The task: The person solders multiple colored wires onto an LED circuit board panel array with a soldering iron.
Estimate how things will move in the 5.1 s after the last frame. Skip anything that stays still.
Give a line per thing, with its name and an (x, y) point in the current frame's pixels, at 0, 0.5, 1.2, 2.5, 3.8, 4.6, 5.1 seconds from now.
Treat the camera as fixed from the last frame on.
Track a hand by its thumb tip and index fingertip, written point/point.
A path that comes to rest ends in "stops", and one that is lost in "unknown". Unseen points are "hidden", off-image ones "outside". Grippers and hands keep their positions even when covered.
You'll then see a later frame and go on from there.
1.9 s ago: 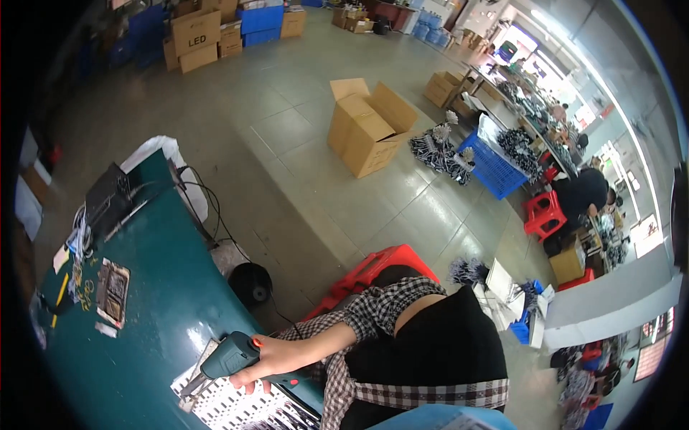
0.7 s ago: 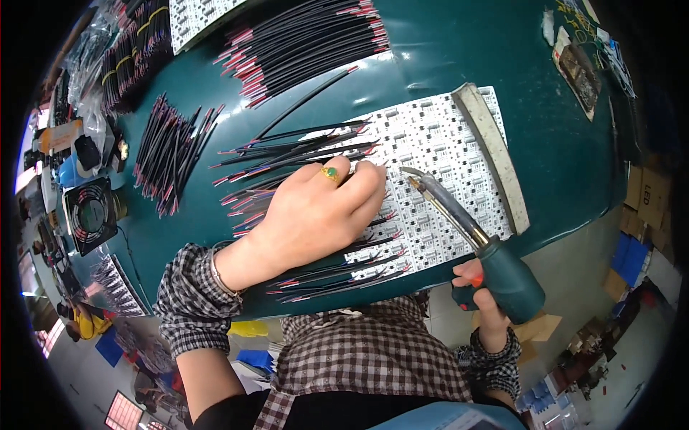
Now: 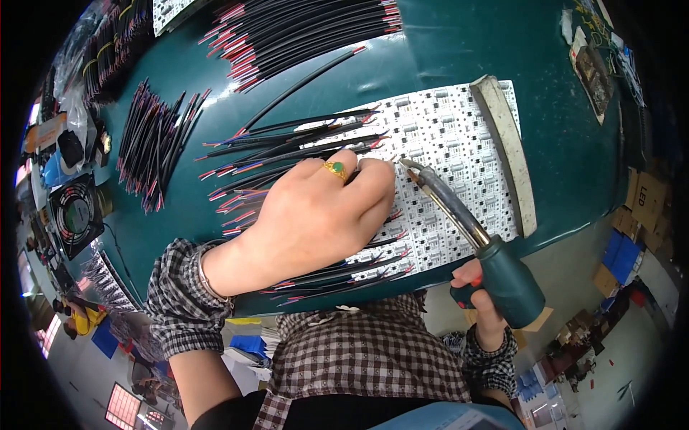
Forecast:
black wire with colored tips: (368, 156) (374, 158) (382, 161) (385, 163) stops
right hand: (459, 296)/(470, 257) (458, 300)/(470, 257) (464, 301)/(470, 268) (467, 301)/(471, 252) (473, 300)/(468, 266) (454, 301)/(468, 260) (479, 298)/(468, 273)

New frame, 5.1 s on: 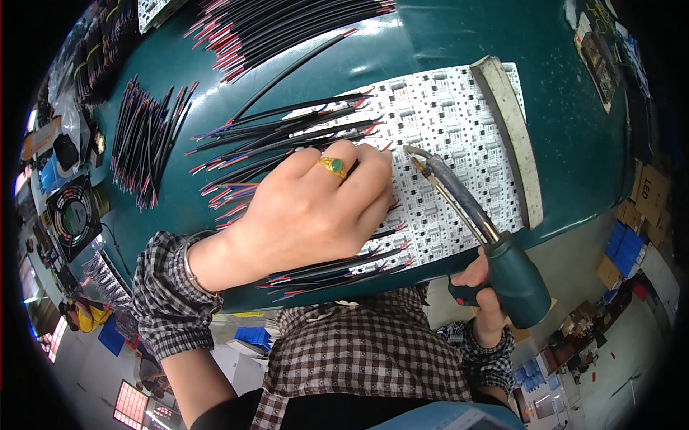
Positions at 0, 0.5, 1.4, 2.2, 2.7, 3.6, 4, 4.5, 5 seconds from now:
green soldering gun: (508, 261) (502, 259) (508, 262) (522, 268) (516, 275) (500, 273) stops
black wire with colored tips: (382, 149) (382, 149) (382, 149) (299, 179) stops
black wire with colored tips: hidden hidden hidden (268, 215) (279, 213) (289, 209) stops
right hand: (480, 294)/(469, 267) (459, 293)/(466, 258) (477, 296)/(468, 261) (503, 303)/(485, 249) (489, 310)/(476, 263) (459, 304)/(467, 277) (451, 300)/(460, 280) (447, 304)/(458, 277) (453, 303)/(462, 278)

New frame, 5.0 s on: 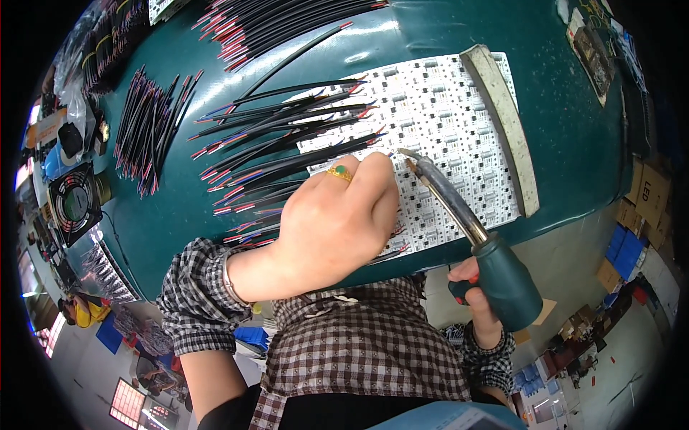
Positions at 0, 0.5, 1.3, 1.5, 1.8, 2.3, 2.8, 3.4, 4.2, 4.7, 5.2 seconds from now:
green soldering gun: (496, 263) (502, 266) (495, 265) (494, 265) (492, 263) (499, 270) (540, 244) (552, 248) (541, 258) stops
black wire with colored tips: (282, 188) (262, 161) (264, 151) (265, 153) (267, 156) (267, 158) (300, 174) stops
small bunch of black wires: hidden hidden hidden hidden hidden hidden hidden (170, 108) (111, 202) (131, 131) (328, 179)
left hand: (375, 188)/(367, 202) (380, 185)/(388, 172) (360, 193)/(376, 166) (368, 186)/(380, 166) (375, 185)/(382, 170) (374, 188)/(383, 173) (307, 45)/(329, 7) (172, 113)/(165, 96) (106, 178)/(98, 160) (118, 129)/(125, 106) (381, 200)/(371, 197)
right hand: (450, 292)/(459, 267) (460, 295)/(466, 264) (454, 295)/(459, 273) (452, 294)/(458, 272) (451, 292)/(457, 273) (451, 299)/(459, 273) (524, 283)/(503, 240) (537, 284)/(521, 226) (525, 288)/(510, 237) stops

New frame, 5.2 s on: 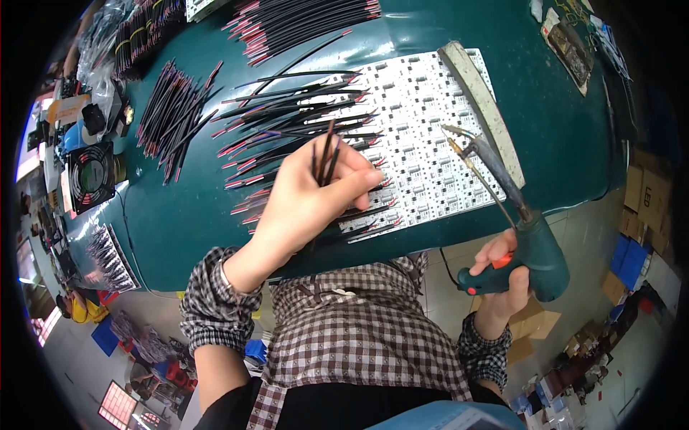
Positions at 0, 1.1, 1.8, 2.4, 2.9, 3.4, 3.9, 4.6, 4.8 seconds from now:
green soldering gun: (536, 241) (516, 255) (492, 265) (487, 264) (486, 262) (489, 271) (499, 267) (491, 264) (489, 264)
small bunch of black wires: (326, 159) (377, 160) (384, 166) (384, 166) (383, 166) (382, 166) (379, 166) (363, 174) (358, 168)
left hand: (374, 179)/(365, 179) (379, 176)/(369, 163) (384, 179)/(373, 170) stops
right hand: (522, 277)/(505, 228) (500, 288)/(480, 252) (455, 293)/(456, 274) (448, 293)/(452, 276) (449, 290)/(453, 272) (445, 294)/(453, 273) (464, 294)/(468, 261) (452, 291)/(457, 265) (448, 291)/(453, 272)

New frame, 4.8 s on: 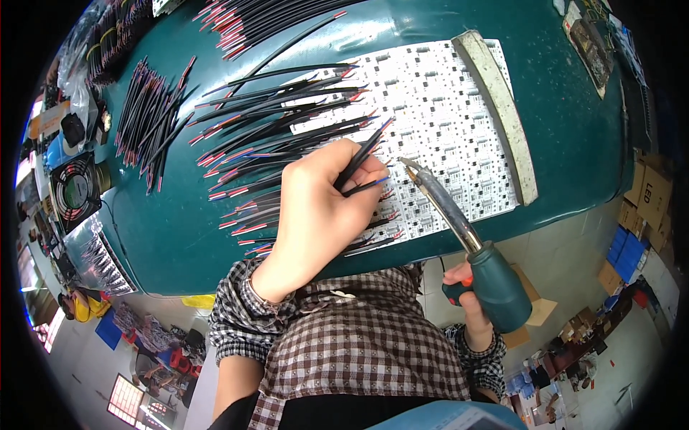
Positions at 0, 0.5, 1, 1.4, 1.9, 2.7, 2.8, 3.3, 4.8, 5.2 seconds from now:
green soldering gun: (491, 269) (488, 267) (485, 267) (480, 270) (492, 273) (514, 280) (513, 281) (507, 281) (479, 281) (485, 284)
small bunch of black wires: (353, 168) (356, 166) (358, 167) (358, 166) (358, 165) (363, 199) (361, 199) (371, 209) (375, 221) (375, 221)
left hand: (375, 180)/(368, 174) (380, 174)/(368, 173) (375, 175)/(365, 176) (375, 174)/(362, 176) (376, 171)/(364, 171) (374, 198)/(367, 191) (375, 200)/(367, 193) (385, 200)/(373, 198) (383, 198)/(370, 208) (383, 199)/(370, 205)
right hand: (448, 296)/(453, 274) (444, 295)/(451, 275) (439, 297)/(450, 274) (436, 297)/(453, 265) (447, 297)/(455, 270) (490, 310)/(487, 256) (488, 311)/(485, 258) (482, 310)/(478, 264) (438, 308)/(451, 282) (449, 309)/(453, 281)

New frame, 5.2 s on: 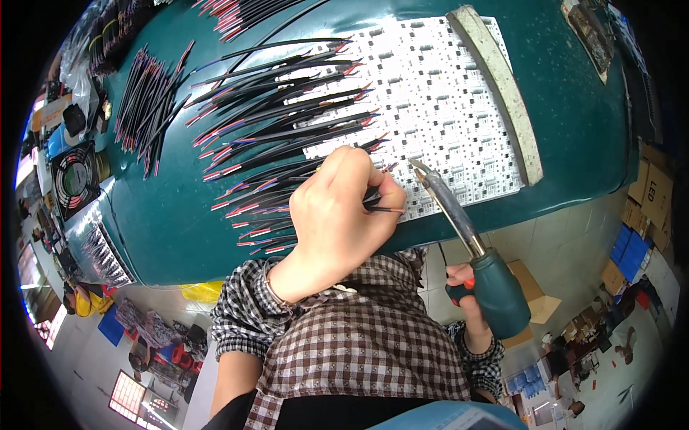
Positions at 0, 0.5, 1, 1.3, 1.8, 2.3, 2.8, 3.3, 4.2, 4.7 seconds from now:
green soldering gun: (491, 274) (494, 270) (491, 269) (488, 268) (482, 270) (493, 273) (515, 279) (502, 279) (483, 282) (479, 281)
small bunch of black wires: (374, 204) (382, 214) (381, 202) (380, 201) (379, 198) (371, 190) (370, 181) (366, 194) (377, 201) (377, 201)
left hand: (382, 181)/(369, 187) (383, 193)/(383, 192) (385, 188)/(380, 188) (385, 190)/(380, 187) (386, 189)/(379, 186) (374, 190)/(370, 182) (374, 211)/(392, 180) (377, 188)/(370, 188) (389, 194)/(378, 195) (389, 194)/(378, 195)
right hand: (452, 300)/(457, 271) (459, 297)/(461, 264) (449, 296)/(454, 274) (446, 295)/(452, 274) (439, 296)/(456, 265) (453, 298)/(460, 265) (490, 311)/(488, 252) (467, 309)/(473, 263) (445, 305)/(451, 283) (438, 305)/(453, 277)

